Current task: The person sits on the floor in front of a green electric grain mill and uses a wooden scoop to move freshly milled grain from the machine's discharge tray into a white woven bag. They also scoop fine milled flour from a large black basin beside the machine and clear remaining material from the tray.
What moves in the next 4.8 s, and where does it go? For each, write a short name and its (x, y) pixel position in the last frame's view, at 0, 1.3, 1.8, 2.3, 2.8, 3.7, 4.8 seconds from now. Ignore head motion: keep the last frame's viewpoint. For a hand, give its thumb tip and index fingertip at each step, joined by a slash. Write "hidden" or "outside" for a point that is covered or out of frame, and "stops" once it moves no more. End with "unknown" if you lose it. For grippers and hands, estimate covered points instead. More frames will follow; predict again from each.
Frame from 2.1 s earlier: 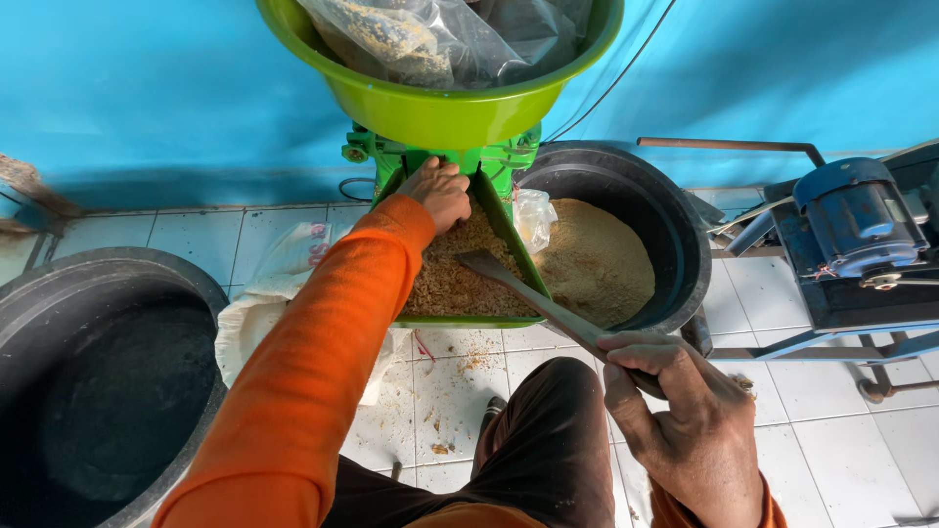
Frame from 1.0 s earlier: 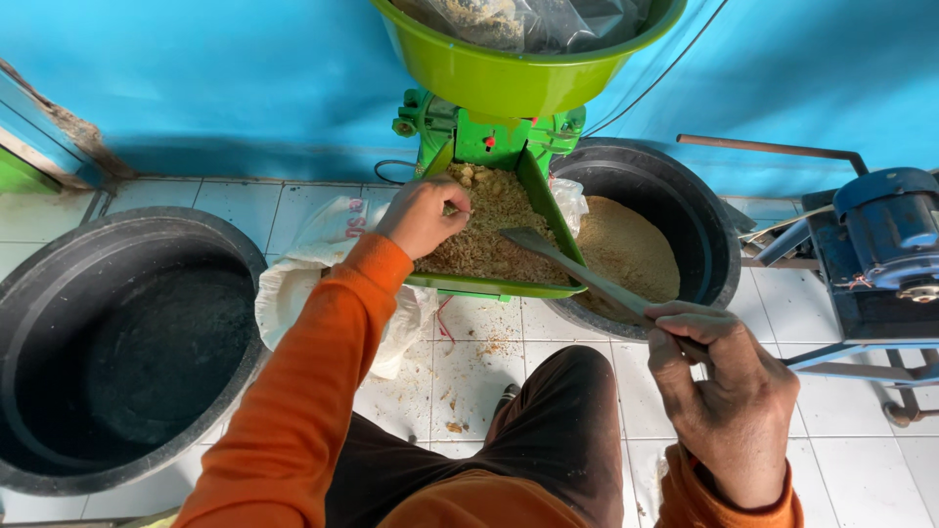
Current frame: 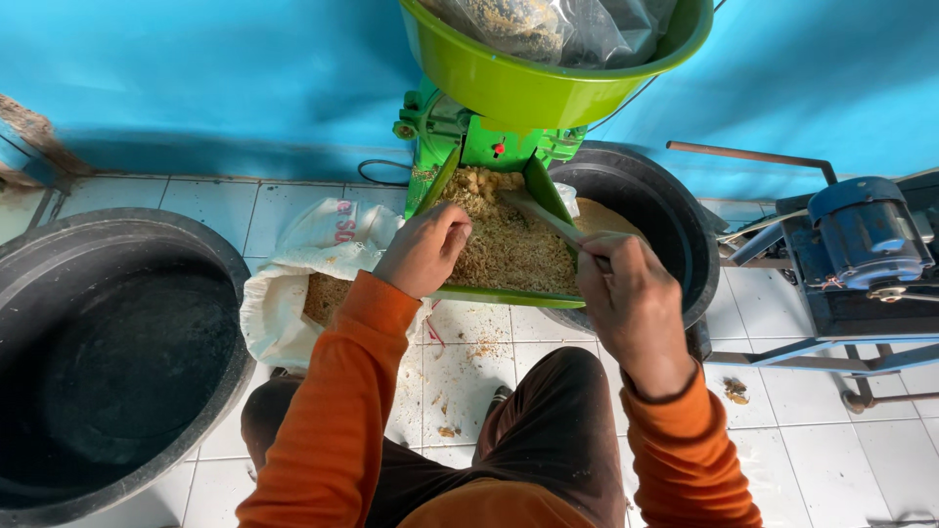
long wooden spatula: (558, 226) (551, 225) (538, 220) (539, 221) (535, 204) (520, 206) (510, 211)
left hand: (468, 229)/(463, 224) (233, 485)/(216, 486) (333, 268)/(314, 238) (396, 210)/(397, 205) (456, 234)/(448, 213) (457, 243)/(448, 240) (454, 241)/(447, 239)
right hand: (591, 256)/(601, 253) (571, 253)/(580, 248) (570, 257)/(581, 251) (571, 246)/(583, 239) (558, 221)/(569, 216) (562, 246)/(572, 237) (530, 235)/(539, 227)

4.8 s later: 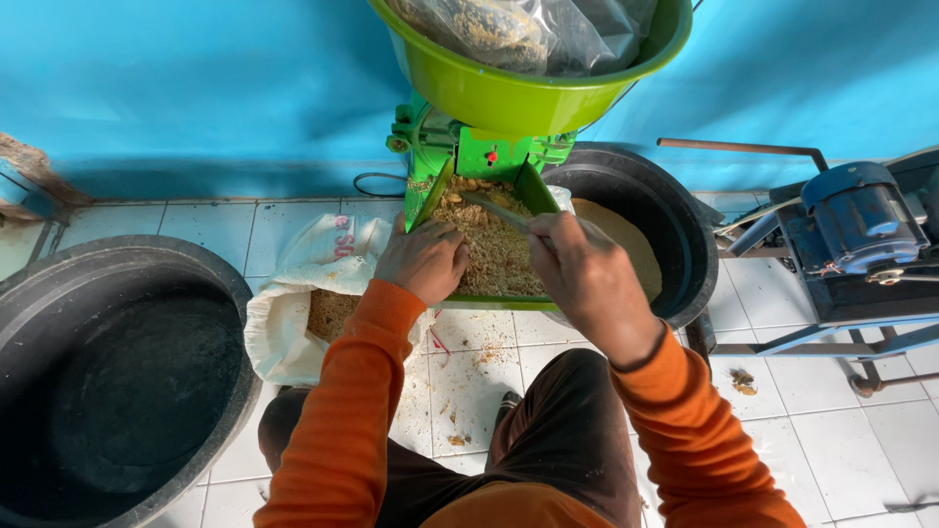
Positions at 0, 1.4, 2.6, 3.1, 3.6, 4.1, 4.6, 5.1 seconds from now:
long wooden spatula: (514, 219) (523, 223) (521, 223) (517, 227) (528, 233) (587, 252) (553, 239) (526, 231)
right hand: (535, 241)/(544, 232) (543, 241)/(554, 236) (539, 249)/(552, 248) (529, 267)/(537, 261) (547, 265)/(558, 260) (633, 289)/(650, 288) (574, 279)/(587, 277) (546, 271)/(556, 266)

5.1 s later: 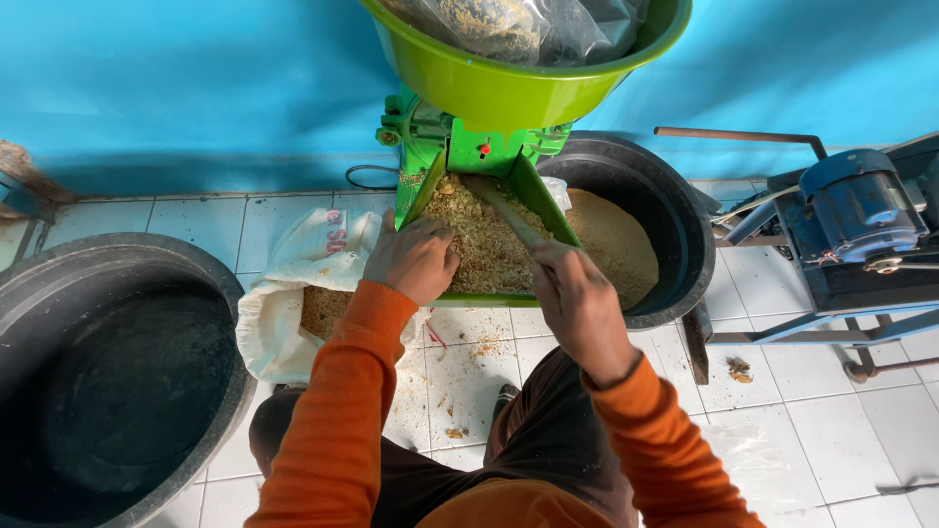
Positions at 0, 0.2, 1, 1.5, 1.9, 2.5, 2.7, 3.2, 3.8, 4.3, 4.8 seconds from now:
long wooden spatula: (521, 229) (538, 234) (505, 236) (511, 237) (514, 236) (554, 237) (557, 239) (533, 234) (554, 255) (502, 239) (512, 221)
right hand: (542, 269)/(553, 264) (571, 260)/(582, 260) (529, 278)/(538, 278) (526, 274)/(534, 272) (532, 268)/(543, 265) (595, 278)/(606, 278) (590, 270)/(600, 270) (547, 271)/(554, 265) (592, 282)/(606, 277) (521, 286)/(532, 283) (521, 264)/(527, 256)

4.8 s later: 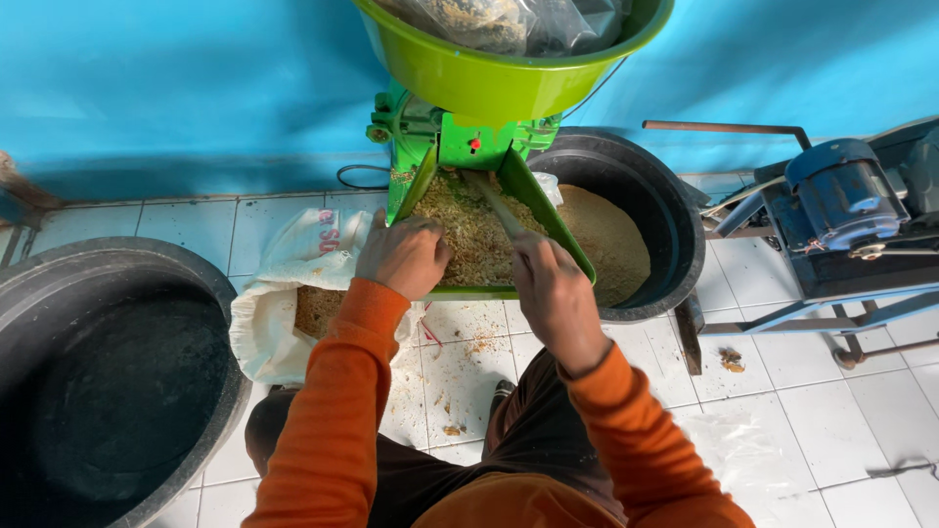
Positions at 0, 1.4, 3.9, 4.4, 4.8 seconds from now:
long wooden spatula: (506, 219) (575, 241) (593, 262) (538, 223) (583, 245)
left hand: (443, 245)/(434, 247) (369, 170)/(386, 179) (500, 360)/(505, 331) unknown
right hand: (517, 261)/(522, 252) (698, 271)/(697, 264) (641, 269)/(635, 271) (544, 211)/(537, 214) (619, 245)/(616, 249)

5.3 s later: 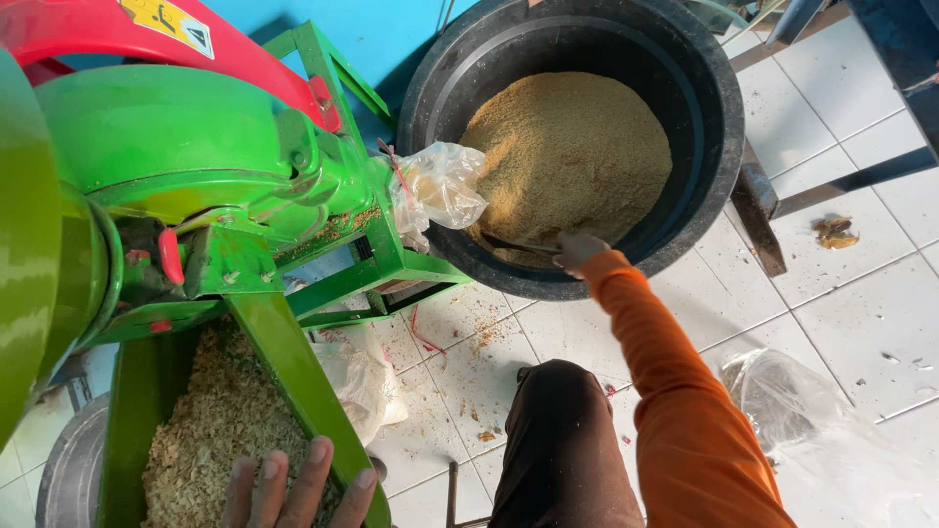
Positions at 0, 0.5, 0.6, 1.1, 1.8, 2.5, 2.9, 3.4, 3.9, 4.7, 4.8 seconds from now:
long wooden spatula: (525, 248) (561, 172) (554, 186) (610, 210) (618, 284) outside outside outside outside outside outside
left hand: (378, 496)/(368, 468) (375, 462)/(365, 469) (378, 481)/(368, 464) (392, 526)/(374, 454) outside/(332, 463) (230, 461)/(228, 416) (249, 440)/(252, 404) (243, 449)/(245, 425) (246, 455)/(246, 440) (245, 453)/(243, 426) (248, 452)/(245, 425)
right hand: (555, 252)/(560, 247) (579, 187)/(579, 191) (574, 199)/(577, 205) (625, 221)/(627, 229) (633, 294)/(636, 292) outside outside outside outside outside outside

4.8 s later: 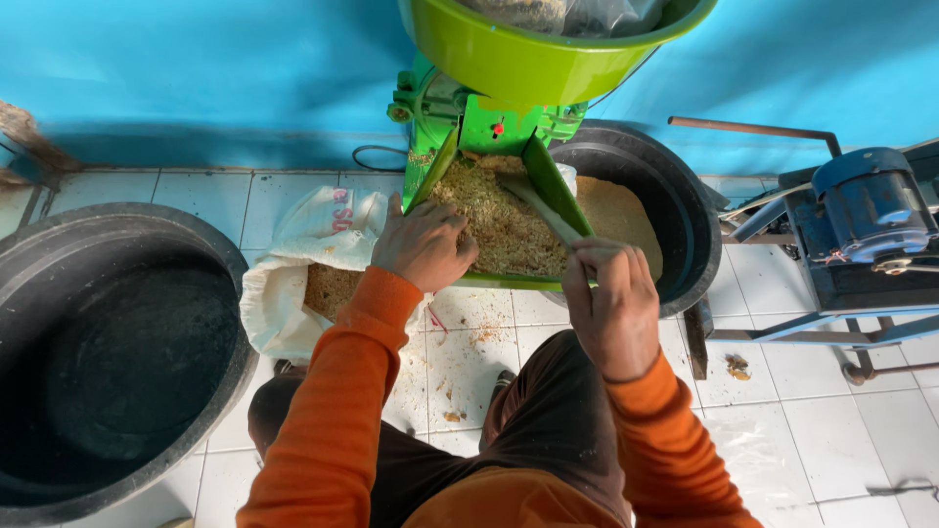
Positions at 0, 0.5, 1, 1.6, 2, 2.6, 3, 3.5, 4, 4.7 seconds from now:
long wooden spatula: (553, 220) (556, 213) (555, 221) (547, 216) (555, 230) (538, 208) (619, 258) (562, 228) (559, 212) (570, 216)
left hand: (465, 240)/(454, 231) (468, 242)/(458, 224) (467, 242)/(458, 226) (467, 243)/(455, 232) (464, 241)/(453, 230) (465, 240)/(449, 241) (434, 235)/(433, 247) (435, 223)/(436, 233) (467, 180)/(472, 169) (458, 222)/(458, 214)
right hand: (581, 261)/(593, 265) (587, 255)/(598, 260) (575, 258)/(585, 262) (563, 251)/(571, 252) (576, 267)/(585, 272) (556, 244)/(567, 245) (673, 294)/(692, 286) (585, 266)/(596, 264) (580, 265)/(587, 261) (590, 257)/(598, 253)

